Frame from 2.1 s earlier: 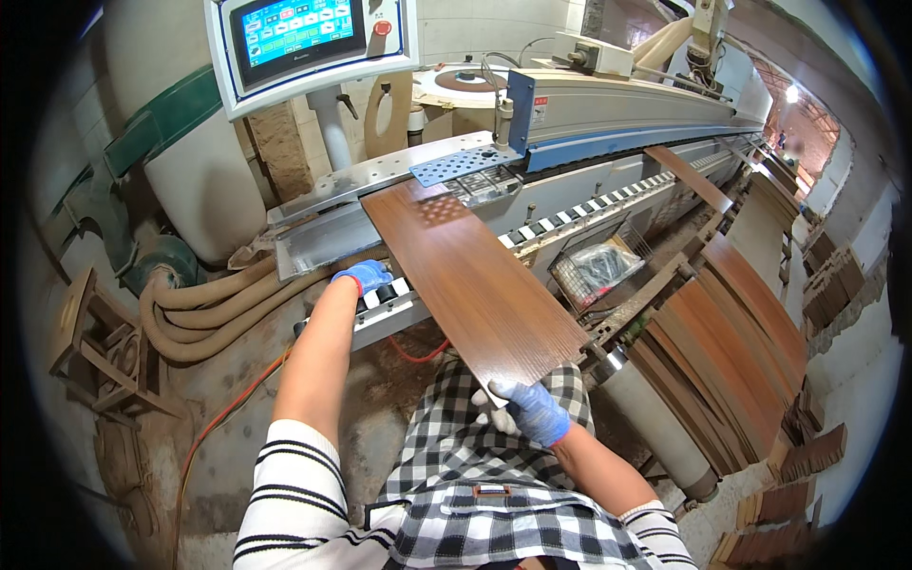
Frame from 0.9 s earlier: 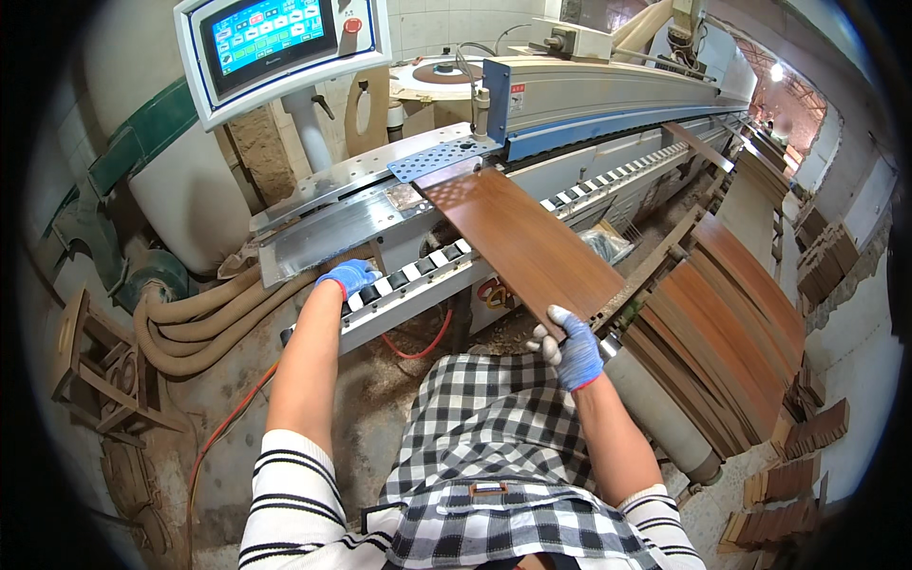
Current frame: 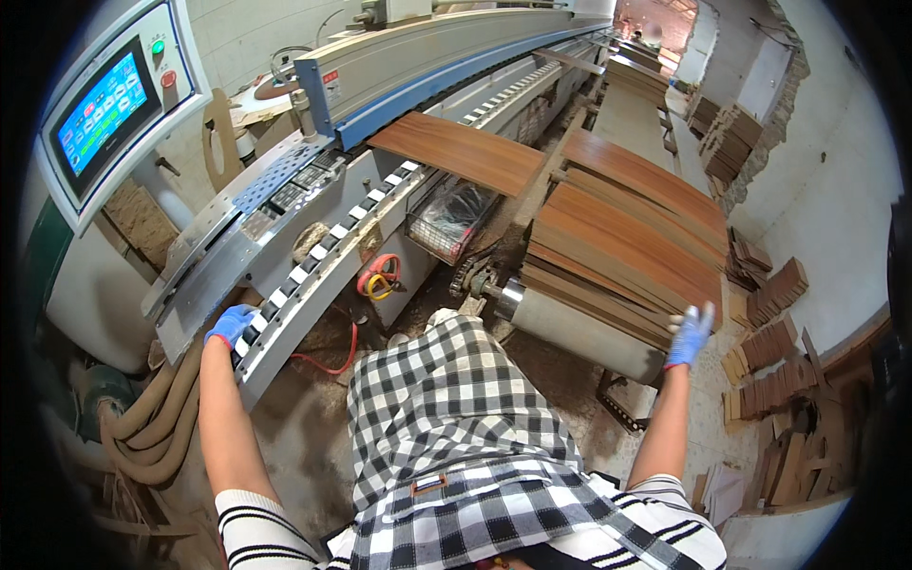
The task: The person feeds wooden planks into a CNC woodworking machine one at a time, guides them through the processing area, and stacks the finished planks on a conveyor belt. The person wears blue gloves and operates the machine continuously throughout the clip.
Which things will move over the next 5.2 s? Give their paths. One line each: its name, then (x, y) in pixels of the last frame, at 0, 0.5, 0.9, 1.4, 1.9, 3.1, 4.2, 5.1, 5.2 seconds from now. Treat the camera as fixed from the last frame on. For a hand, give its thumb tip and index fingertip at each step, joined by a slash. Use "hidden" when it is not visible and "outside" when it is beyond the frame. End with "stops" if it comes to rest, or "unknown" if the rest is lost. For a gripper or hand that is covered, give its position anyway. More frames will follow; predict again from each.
brown wood-grain plank: (636, 242) (642, 243) (616, 265) (478, 252) (282, 299) (349, 228) (451, 113) stops
brown wood-grain plank: hidden hidden hidden (613, 252) (613, 252) (613, 252) (633, 246) (441, 262) (384, 271)
right hand: (694, 307)/(706, 302) (715, 327)/(717, 325) (676, 348)/(666, 345) (588, 353)/(567, 343) (394, 366)/(385, 381) (440, 268)/(435, 269) (713, 320)/(716, 318) (565, 351)/(545, 332) (521, 347)/(503, 327)

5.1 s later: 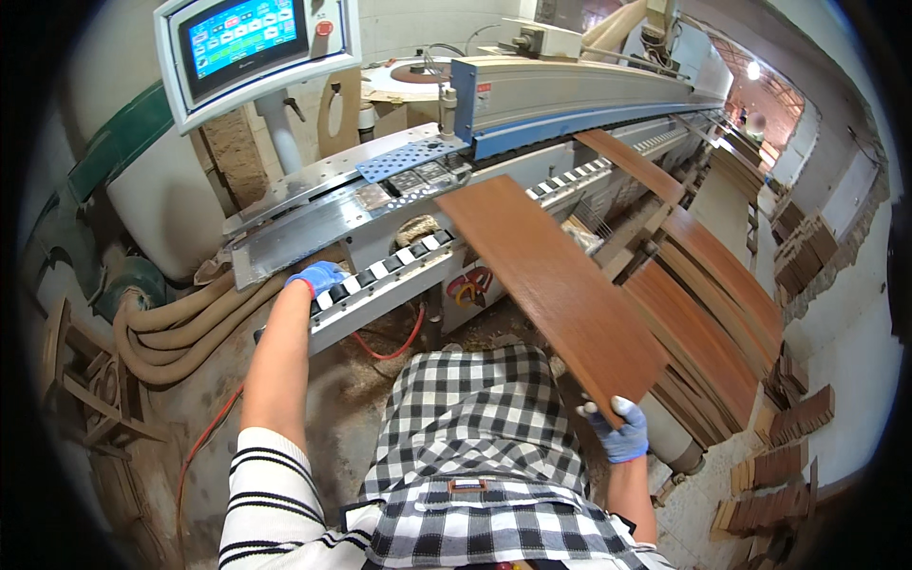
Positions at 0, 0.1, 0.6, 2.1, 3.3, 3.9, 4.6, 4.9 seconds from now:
brown wood-grain plank: (559, 288) (516, 278) (377, 268) (639, 151) stops
brown wood-grain plank: (698, 332) (698, 332) (698, 332) (698, 332) (671, 333) (474, 280) (371, 272) (405, 256)
right hand: (619, 402)/(605, 381) (586, 387)/(573, 365) (444, 371)/(435, 377) (630, 298)/(620, 295) (686, 427)/(678, 420) (560, 382)/(547, 355) (441, 369)/(437, 383) (476, 344)/(470, 356)

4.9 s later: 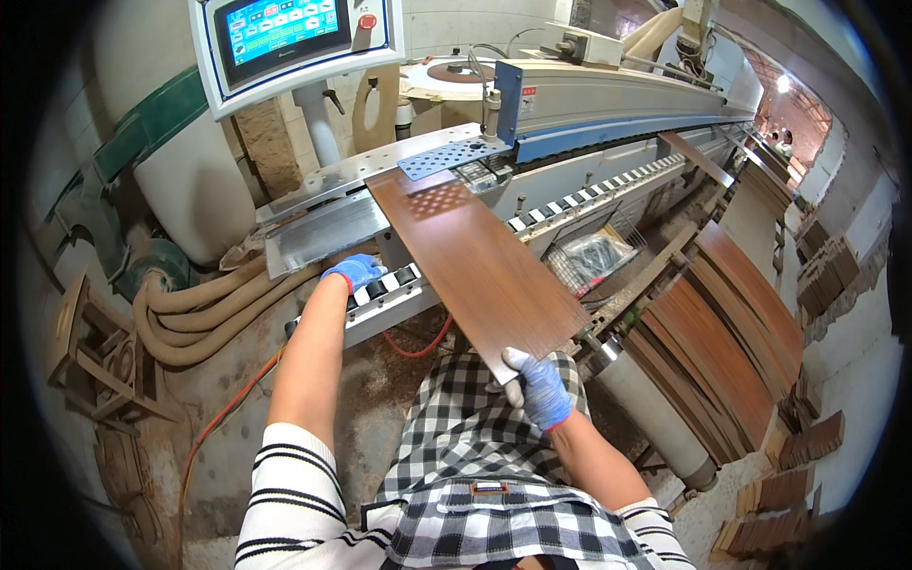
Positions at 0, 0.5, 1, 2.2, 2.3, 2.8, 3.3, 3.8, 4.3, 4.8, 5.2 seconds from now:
brown wood-grain plank: (479, 264) (551, 233) (691, 174) (691, 174) (691, 174) (691, 174) (691, 174) (691, 174) (691, 174) (691, 174) hidden
brown wood-grain plank: (720, 343) (720, 343) (720, 343) (688, 346) (670, 338) (499, 284) (441, 276) (487, 257) (557, 228) (683, 178) (683, 178)
right hand: (512, 349)/(504, 360) (586, 295)/(579, 298) (677, 334)/(672, 329) (690, 447)/(684, 435) (680, 446)/(672, 431) (558, 378)/(541, 363) (472, 377)/(463, 384) (523, 338)/(512, 350) (594, 287)/(584, 297) (709, 378)/(717, 369) (752, 440)/(755, 442)

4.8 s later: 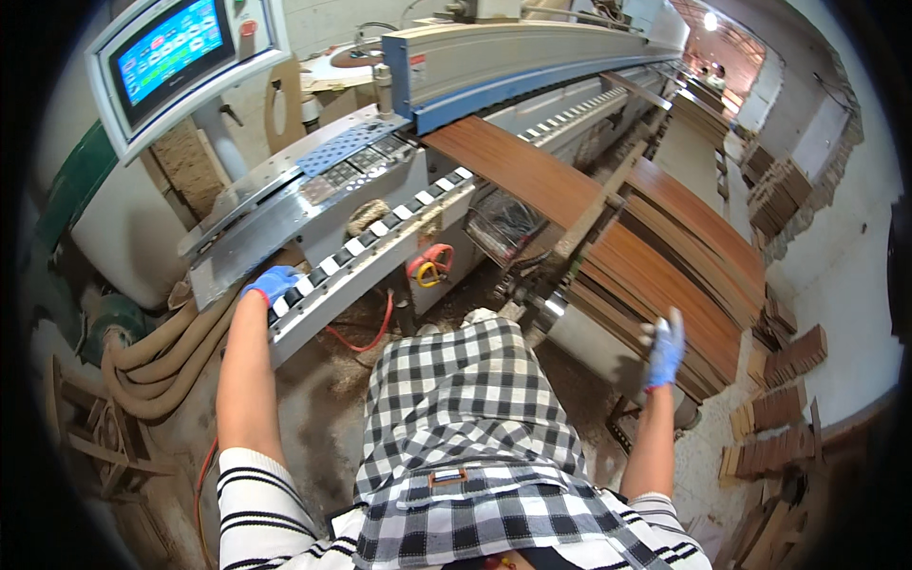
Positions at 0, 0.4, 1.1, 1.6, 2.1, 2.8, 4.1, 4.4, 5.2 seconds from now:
brown wood-grain plank: (670, 285) (673, 288) (648, 304) (534, 269) (312, 279) (348, 249) (548, 103) stops
brown wood-grain plank: hidden hidden hidden (662, 296) (662, 296) (662, 296) (662, 296) (660, 297) (547, 293)
right hand: (668, 321)/(676, 310) (729, 375)/(734, 376) (680, 392)/(669, 388) (616, 382)/(597, 366) (431, 359)/(425, 369) (447, 318)/(441, 333) (728, 369)/(733, 370) (722, 379)/(724, 377) (640, 391)/(630, 370)

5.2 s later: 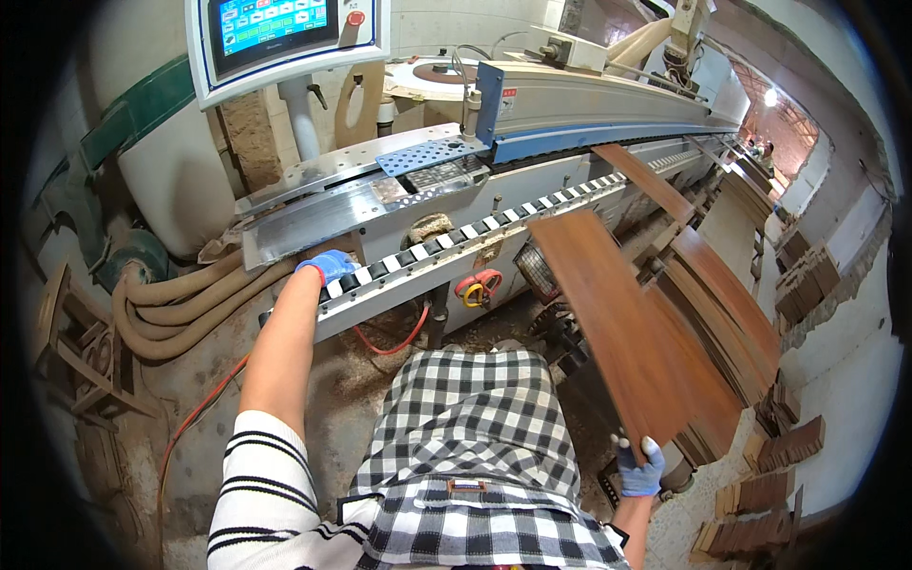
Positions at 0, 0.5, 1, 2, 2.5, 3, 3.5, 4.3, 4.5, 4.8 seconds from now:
brown wood-grain plank: (613, 322) (444, 276) (417, 264) (535, 222) (677, 173) stops
brown wood-grain plank: hidden (683, 352) (683, 352) (683, 352) (683, 352) (688, 359) (688, 383) (478, 279) (429, 264) (421, 256)
right hand: (648, 441)/(641, 420) (498, 378)/(480, 373) (444, 371)/(437, 380) (580, 280)/(568, 290) (706, 419)/(717, 419) (724, 439)/(731, 443) (676, 472)/(672, 467) (529, 380)/(515, 371) (473, 374)/(459, 368) (446, 371)/(436, 365)

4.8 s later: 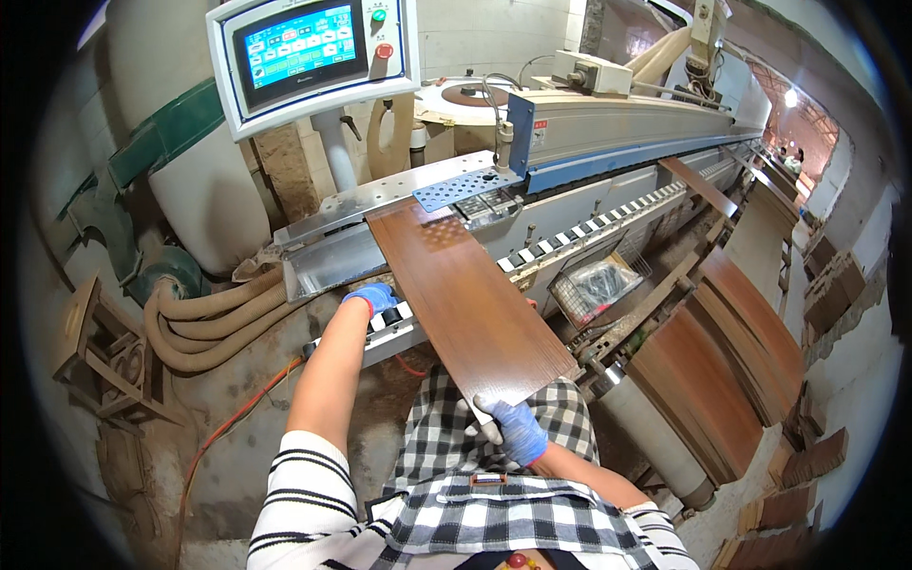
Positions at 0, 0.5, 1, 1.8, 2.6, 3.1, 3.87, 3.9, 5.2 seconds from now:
brown wood-grain plank: (465, 299) (532, 281) (597, 259) (722, 222) stops
brown wood-grain plank: (705, 379) (705, 379) (705, 379) (705, 379) (705, 379) (704, 381) (683, 386) (681, 385) (482, 295)
left hand: (397, 303)/(393, 299) (398, 304)/(393, 300) (391, 303)/(390, 302) (328, 327)/(335, 337) (353, 285)/(356, 289) (377, 281)/(378, 285) (386, 285)/(381, 287) (387, 285)/(382, 287) (402, 299)/(391, 295)
right hand: (484, 397)/(473, 391) (547, 357)/(543, 349) (621, 313)/(610, 314) (638, 458)/(637, 440) (719, 449)/(740, 441) (734, 459)/(743, 461) (698, 470)/(697, 461) (692, 468)/(691, 459) (506, 402)/(489, 410)

